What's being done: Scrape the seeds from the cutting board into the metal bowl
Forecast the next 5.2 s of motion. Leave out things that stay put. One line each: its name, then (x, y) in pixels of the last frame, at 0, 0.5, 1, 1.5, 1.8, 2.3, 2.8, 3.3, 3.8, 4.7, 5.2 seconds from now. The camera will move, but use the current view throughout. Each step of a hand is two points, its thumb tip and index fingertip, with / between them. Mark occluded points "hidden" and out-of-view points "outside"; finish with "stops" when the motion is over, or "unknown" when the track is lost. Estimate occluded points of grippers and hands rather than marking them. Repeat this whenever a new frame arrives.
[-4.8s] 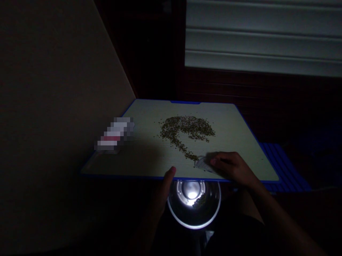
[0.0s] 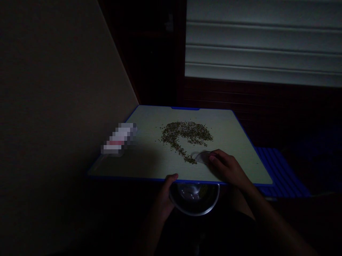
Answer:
clear plastic scraper: (202, 158) (204, 158) (204, 161) (204, 159) (204, 161) (204, 165) (200, 172) (200, 176) (198, 155) (197, 161) (195, 166)
right hand: (211, 158)/(209, 159) (212, 158)/(211, 162) (212, 164)/(209, 165) (213, 161)/(210, 162) (213, 162)/(212, 164) (211, 166)/(210, 166) (210, 174)/(209, 174) (211, 179)/(211, 181) (207, 155)/(207, 159) (204, 163)/(204, 165) (204, 166)/(203, 169)

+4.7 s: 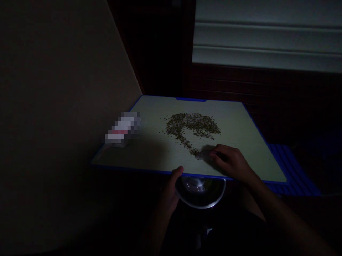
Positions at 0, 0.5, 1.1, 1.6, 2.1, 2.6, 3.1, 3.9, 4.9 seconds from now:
clear plastic scraper: (203, 154) (201, 159) (199, 166) (205, 150) (206, 151) (207, 152) (203, 160) (203, 151) (209, 147)
right hand: (211, 156)/(211, 159) (211, 159)/(210, 163) (209, 168)/(212, 173) (215, 152)/(214, 156) (216, 149)/(218, 155) (216, 150)/(218, 157) (213, 156)/(214, 162) (211, 155)/(205, 154) (220, 147)/(220, 151)

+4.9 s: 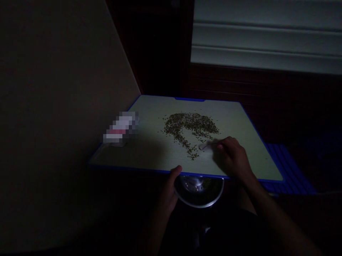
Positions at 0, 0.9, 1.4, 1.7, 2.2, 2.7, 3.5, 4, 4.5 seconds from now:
clear plastic scraper: (207, 146) (209, 152) (207, 161) (216, 151) (209, 148) (208, 155) (204, 165) stops
right hand: (218, 147)/(218, 150) (218, 155)/(221, 161) (215, 166)/(214, 168) (223, 156)/(223, 158) (220, 150)/(216, 148) (219, 155)/(215, 157) (214, 163)/(209, 163) (214, 166)/(209, 167) (215, 165)/(212, 168)

